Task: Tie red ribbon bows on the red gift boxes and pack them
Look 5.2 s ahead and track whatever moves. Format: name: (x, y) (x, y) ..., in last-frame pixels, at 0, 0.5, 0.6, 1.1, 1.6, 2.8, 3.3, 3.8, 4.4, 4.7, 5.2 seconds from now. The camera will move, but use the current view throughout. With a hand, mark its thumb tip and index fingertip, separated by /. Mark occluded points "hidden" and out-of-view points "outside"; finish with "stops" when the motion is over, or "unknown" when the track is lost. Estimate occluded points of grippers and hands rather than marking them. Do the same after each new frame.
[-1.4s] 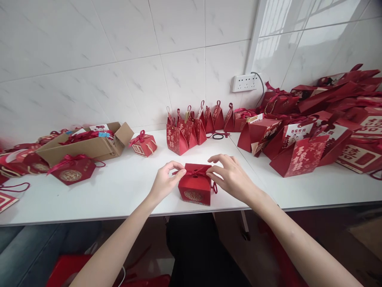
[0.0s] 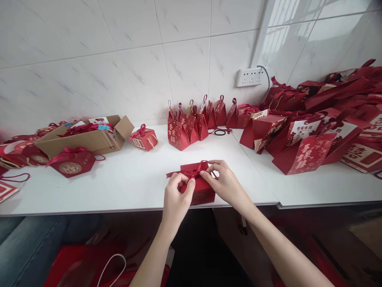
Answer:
left hand: (193, 178)/(190, 188) (188, 180)/(184, 192) (189, 180)/(186, 192) (192, 177)/(187, 187) (191, 177)/(189, 187) (190, 178)/(191, 182) (189, 178)/(188, 186) (186, 178)/(187, 187) (186, 177)/(185, 188) (186, 178)/(185, 189) (184, 176)/(180, 184)
right hand: (201, 171)/(205, 177) (205, 174)/(208, 179) (206, 174)/(207, 178) (205, 171)/(213, 184) (203, 172)/(208, 182) (206, 173)/(205, 181) (205, 170)/(212, 184) (213, 170)/(220, 185) (215, 169)/(214, 178) (216, 169)/(215, 180) (219, 185)/(215, 176)

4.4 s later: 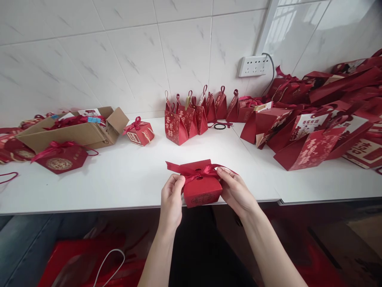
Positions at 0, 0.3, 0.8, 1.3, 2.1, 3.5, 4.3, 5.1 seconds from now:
red rectangular gift box with ribbon bow: (201, 184) (201, 184) (200, 187) (201, 184) (197, 187) (187, 181) (193, 184) (207, 171)
left hand: (185, 175)/(183, 186) (184, 176)/(183, 187) (182, 174)/(178, 182) (187, 163)/(184, 168) (173, 174)/(167, 169) (168, 178)/(168, 180) (195, 212)/(194, 226) (206, 172)/(193, 156)
right hand: (216, 166)/(214, 175) (217, 166)/(215, 177) (221, 185)/(216, 173) (207, 152)/(206, 160) (225, 156)/(226, 158) (199, 199)/(207, 161) (198, 205)/(209, 162) unknown

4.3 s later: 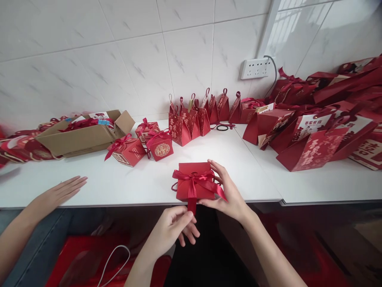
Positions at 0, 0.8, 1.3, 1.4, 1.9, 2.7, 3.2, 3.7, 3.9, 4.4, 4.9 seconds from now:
red rectangular gift box with ribbon bow: (195, 182) (208, 170) (208, 169) (208, 169) (209, 169) (216, 180) (218, 186) (218, 189) (220, 189) (219, 187) (220, 186)
left hand: (196, 208)/(196, 222) (208, 171)/(196, 155) unknown

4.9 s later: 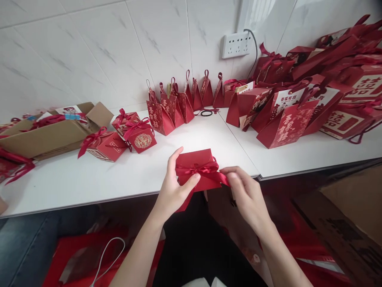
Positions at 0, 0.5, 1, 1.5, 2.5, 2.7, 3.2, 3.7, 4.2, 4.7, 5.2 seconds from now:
red rectangular gift box with ribbon bow: (198, 171) (196, 173) (196, 175) (195, 181) (200, 185) (200, 186) (200, 186) (209, 189) (245, 197) (341, 236) outside
left hand: (197, 173)/(183, 149) (198, 173)/(179, 157) (198, 175)/(178, 158) (176, 176)/(176, 172) (176, 185)/(176, 184) (175, 184)/(176, 184) (176, 185)/(178, 182) (166, 179)/(162, 176) (241, 221)/(245, 223) outside outside
right hand: (232, 173)/(221, 174) (214, 190)/(219, 202) (224, 186)/(225, 176) (211, 192)/(210, 182) (219, 171)/(225, 188) (221, 171)/(226, 188) (223, 170)/(230, 190) (214, 211)/(227, 163) (238, 220)/(273, 170) (303, 253)/outside unknown

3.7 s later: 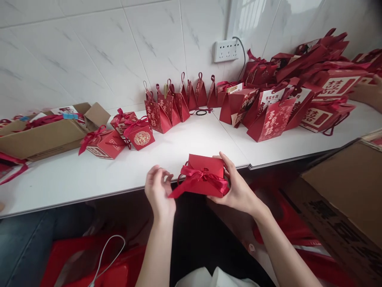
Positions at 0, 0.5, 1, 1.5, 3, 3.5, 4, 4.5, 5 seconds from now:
red rectangular gift box with ribbon bow: (205, 175) (234, 176) (303, 193) (334, 211) (325, 213) (334, 223) (360, 216) (361, 232) (328, 207)
left hand: (165, 168)/(161, 167) (231, 193)/(234, 193) (353, 256)/(351, 238) (322, 224)/(332, 170) (342, 254)/(370, 271) (283, 187)/(274, 195) (359, 229)/(322, 185) (358, 238)/(333, 192) (326, 216)/(309, 194)
right hand: (210, 195)/(220, 152) (230, 199)/(256, 153) (281, 216)/(356, 172) (314, 233)/outside (301, 238)/outside (314, 248)/outside (367, 260)/outside outside outside

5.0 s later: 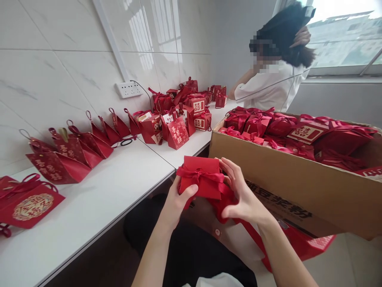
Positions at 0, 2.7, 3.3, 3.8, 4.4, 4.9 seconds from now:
red gift box with round gold emblem and ribbon: (30, 203) (30, 203) (25, 213) (77, 166) (89, 172) (83, 171)
left hand: (198, 184)/(196, 175) (115, 222)/(126, 216) (28, 211)/outside (87, 181)/(48, 159) (96, 182)/(62, 168) (95, 180)/(59, 170)
right hand: (215, 210)/(218, 159) (157, 165)/(157, 163) (98, 182)/(102, 185) unknown

